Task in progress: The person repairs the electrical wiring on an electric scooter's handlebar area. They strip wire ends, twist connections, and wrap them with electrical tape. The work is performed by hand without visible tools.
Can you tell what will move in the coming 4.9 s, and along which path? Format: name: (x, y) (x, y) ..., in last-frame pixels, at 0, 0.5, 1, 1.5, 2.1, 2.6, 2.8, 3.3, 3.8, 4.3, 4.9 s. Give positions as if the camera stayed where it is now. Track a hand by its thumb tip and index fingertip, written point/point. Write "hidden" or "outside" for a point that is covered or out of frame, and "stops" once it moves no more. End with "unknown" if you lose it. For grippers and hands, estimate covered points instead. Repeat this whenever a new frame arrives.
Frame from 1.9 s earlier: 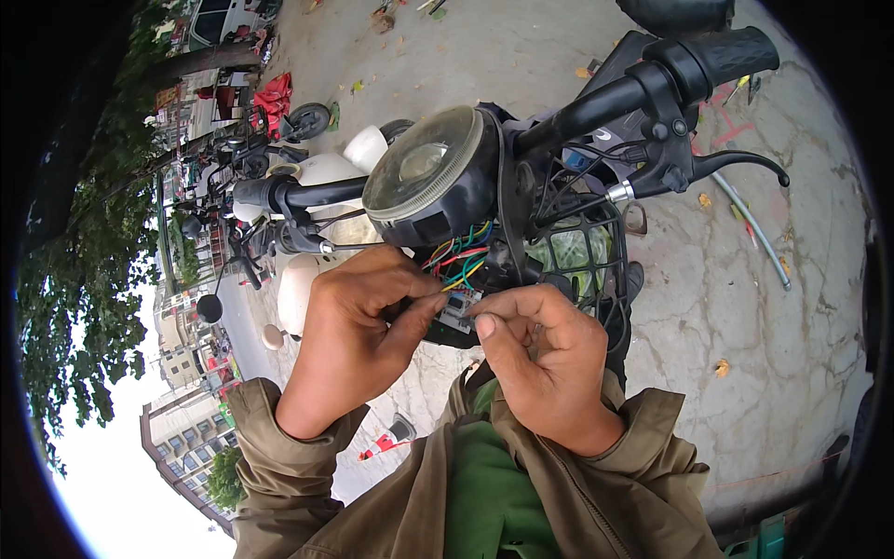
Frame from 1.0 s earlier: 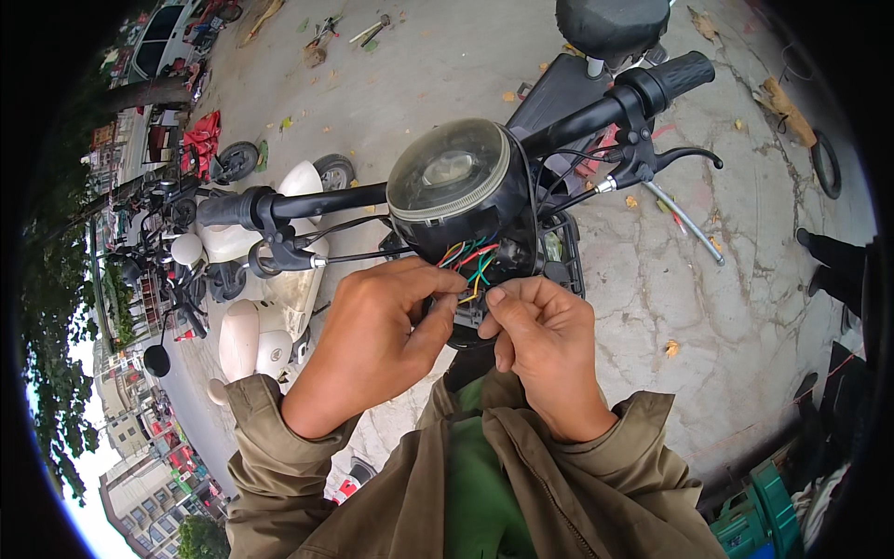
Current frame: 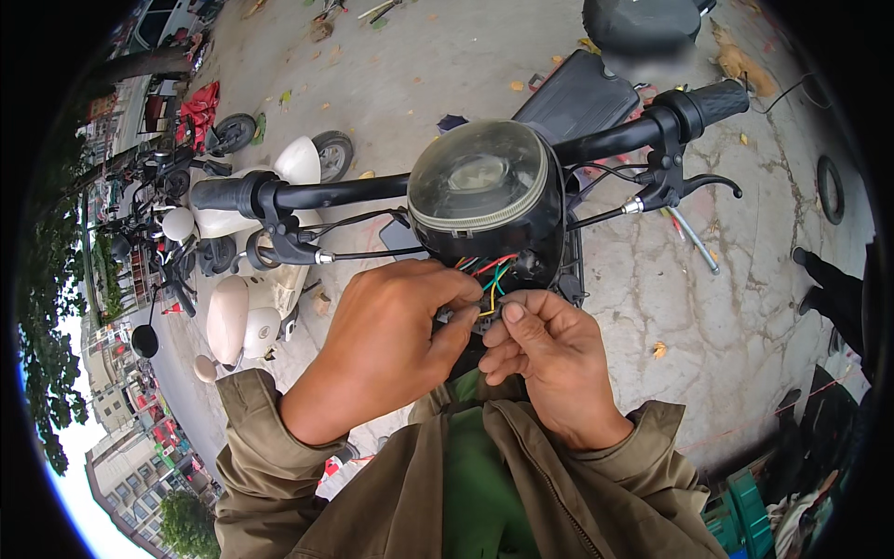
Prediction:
left hand: (462, 311)/(467, 296) (457, 314)/(458, 300) (460, 326)/(458, 312) (455, 314)/(448, 315) (460, 319)/(461, 305) (469, 318)/(464, 316) (463, 327)/(461, 327) (471, 322)/(467, 316) (469, 326)/(470, 311) (465, 337)/(467, 313) (457, 314)/(451, 308)
right hand: (515, 302)/(494, 311) (506, 303)/(480, 313) (500, 306)/(474, 312) (491, 306)/(470, 312) (497, 305)/(475, 314) (504, 308)/(482, 325) (510, 309)/(485, 324) (506, 314)/(482, 325) (500, 316)/(481, 331) (503, 314)/(482, 330) (490, 318)/(473, 316)

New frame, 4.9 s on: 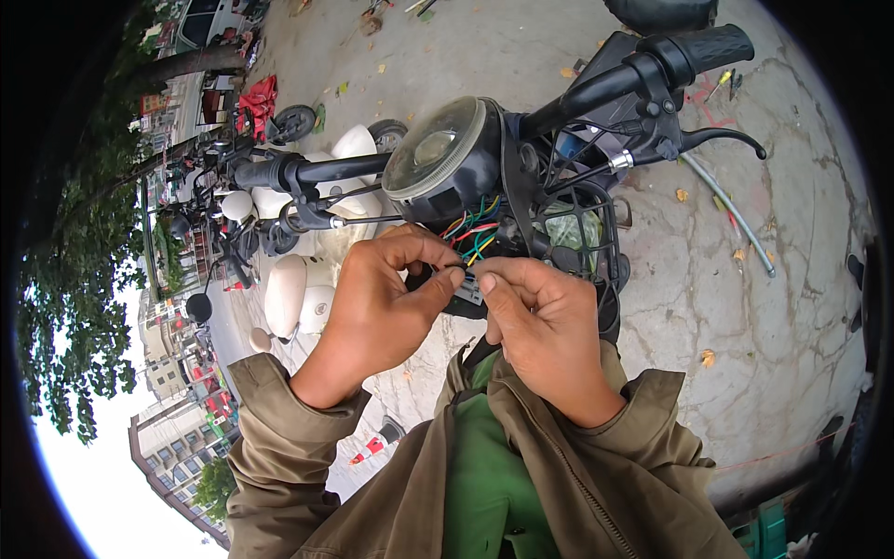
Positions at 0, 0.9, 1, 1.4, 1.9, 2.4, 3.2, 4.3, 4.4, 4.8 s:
left hand: (455, 276)/(451, 271) (446, 295)/(454, 280) (451, 290)/(460, 276) (455, 301)/(467, 271) (454, 277)/(457, 262) (458, 269)/(457, 262) (472, 267)/(473, 267) (465, 261)/(464, 266) (463, 260)/(461, 263) (456, 275)/(462, 264)
right hand: (483, 281)/(471, 279) (479, 257)/(470, 281) (479, 255)/(469, 279) (479, 256)/(468, 278) (481, 268)/(471, 277) (479, 278)/(484, 269) (489, 275)/(484, 276) (491, 262)/(484, 247) stops

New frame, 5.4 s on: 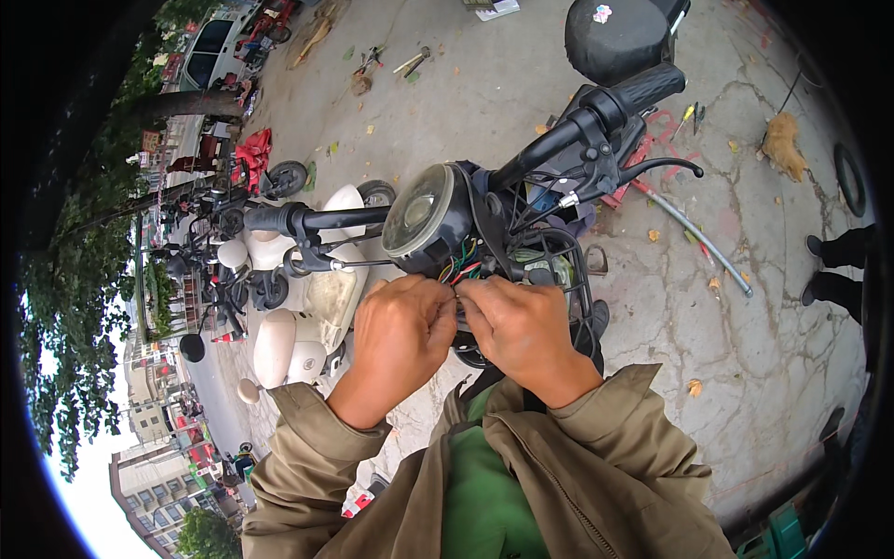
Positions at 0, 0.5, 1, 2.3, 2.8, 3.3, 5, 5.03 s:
bundle of colored wires: (461, 266) (461, 265) (459, 268) (471, 276) (470, 270) (462, 265) (444, 287) (444, 287)
left hand: (445, 307)/(441, 301) (452, 317)/(443, 304) (449, 307)/(441, 312) (474, 306)/(461, 309) (467, 292)/(458, 298) (458, 285)/(448, 298) (438, 339)/(440, 346) (436, 337)/(438, 343)
right hand: (466, 305)/(463, 289) (473, 303)/(470, 289) (470, 303)/(468, 288) (565, 298)/(566, 284) (620, 321)/(617, 318) (575, 322)/(583, 336) (552, 349)/(567, 324) (555, 346)/(568, 325)

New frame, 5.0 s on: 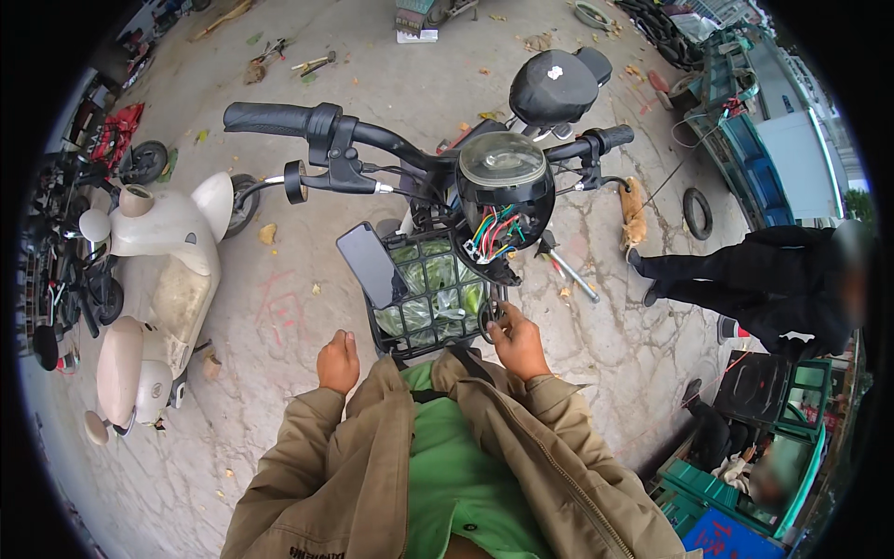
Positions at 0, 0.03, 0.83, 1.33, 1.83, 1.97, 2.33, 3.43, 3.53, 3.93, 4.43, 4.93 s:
roll of black electrical tape: (295, 182) (295, 182) (295, 182) (295, 182) (217, 235) (218, 279) (425, 364) (559, 427) (561, 425) (576, 419) (583, 411) (587, 405)
left hand: (350, 335)/(348, 345) (350, 332)/(349, 340) (365, 312)/(349, 337) (253, 209)/(282, 182) (211, 219)/(223, 209) (249, 270)/(235, 246) (446, 375)/(452, 268) (533, 428)/(558, 393) (534, 432)/(561, 398) (540, 434)/(557, 409) (541, 421)/(561, 409) (540, 415)/(564, 406)
right hand: (488, 327)/(497, 306) (493, 323)/(500, 306) (526, 287)/(527, 312) (548, 278)/(548, 302) (515, 332)/(517, 357) (480, 354)/(482, 366) (448, 377)/(441, 355) (549, 419)/(570, 388) (550, 420)/(567, 387) (557, 414)/(568, 380) (559, 409)/(572, 374) (560, 406)/(573, 371)

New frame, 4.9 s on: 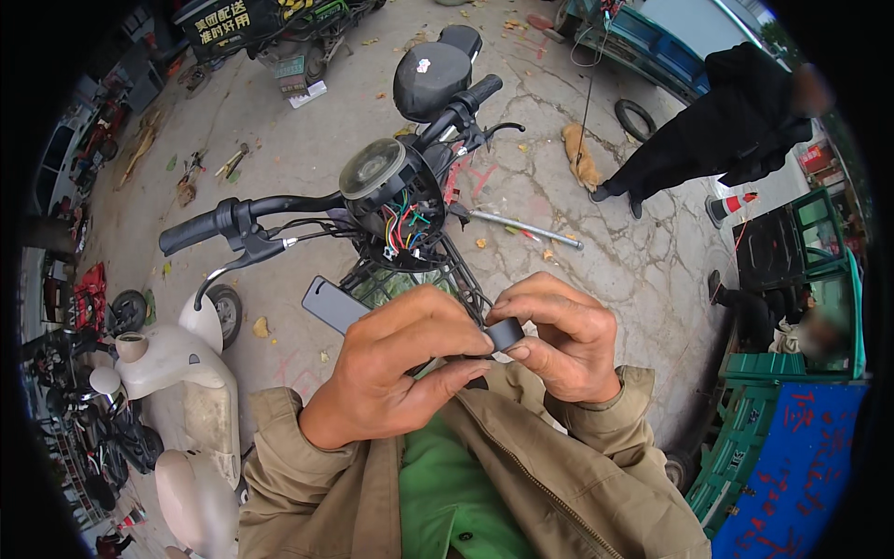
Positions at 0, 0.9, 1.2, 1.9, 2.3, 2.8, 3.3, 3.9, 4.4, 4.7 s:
roll of black electrical tape: (503, 335) (499, 307) (489, 311) (488, 339) (484, 337) (461, 350) (437, 371) (397, 373) (306, 418) (330, 518)
short piece of black tape: hidden hidden hidden hidden hidden hidden hidden hidden (281, 412) (198, 415)
left hand: (479, 367)/(483, 346) (467, 338)/(460, 312) (455, 333)/(449, 320) (441, 336)/(440, 332) (412, 336)/(418, 335) (412, 398)/(397, 351) (404, 386)/(395, 371) (365, 385)/(351, 384) (280, 414)/(272, 416) (203, 419)/(202, 421)
right hand: (501, 351)/(495, 312) (501, 336)/(510, 301) (490, 343)/(498, 313) (493, 361)/(498, 327) (499, 349)/(494, 321) (479, 329)/(464, 334) (455, 339)/(446, 350) (411, 352)/(405, 361) (300, 418)/(310, 414) (309, 507)/(324, 505)

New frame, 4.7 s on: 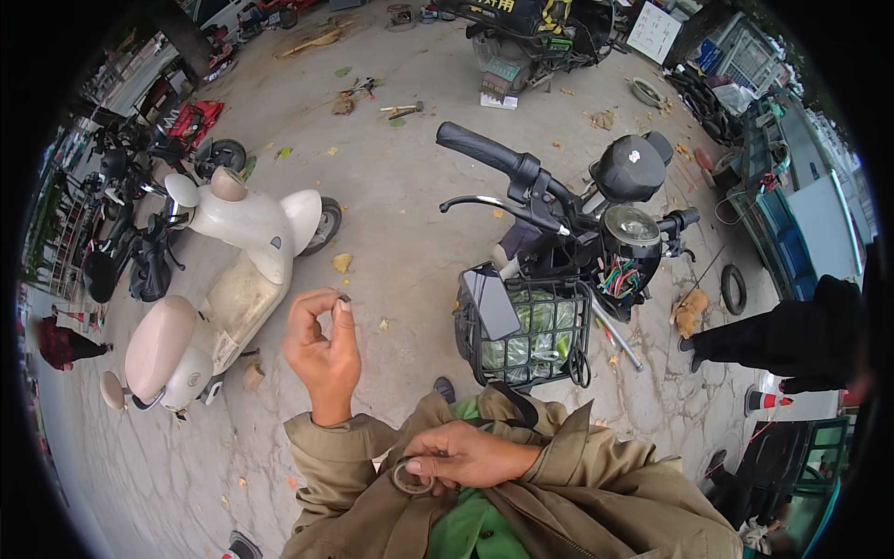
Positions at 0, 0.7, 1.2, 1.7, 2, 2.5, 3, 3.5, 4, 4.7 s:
roll of black electrical tape: (413, 475) (505, 203) stops
short piece of black tape: (344, 298) (387, 302) (561, 336) (635, 339) (638, 337) (636, 321) (666, 280) (663, 248) hidden hidden
left hand: (346, 305)/(342, 306) (387, 309)/(388, 299) (542, 364)/(562, 326) (627, 377)/(637, 333) (625, 360)/(639, 328) (606, 285)/(606, 279) (626, 315)/(628, 295) (609, 318)/(604, 309) (603, 287)/(597, 280) (599, 295)/(600, 286)
right hand: (411, 456)/(411, 460) (499, 199)/(521, 196) (554, 341)/(545, 323) (635, 346)/(629, 346) (645, 338)/(635, 336) (637, 325)/(642, 322) (667, 286)/(663, 286) (667, 247)/(660, 254) (662, 284)/(655, 288) (622, 286)/(624, 274)

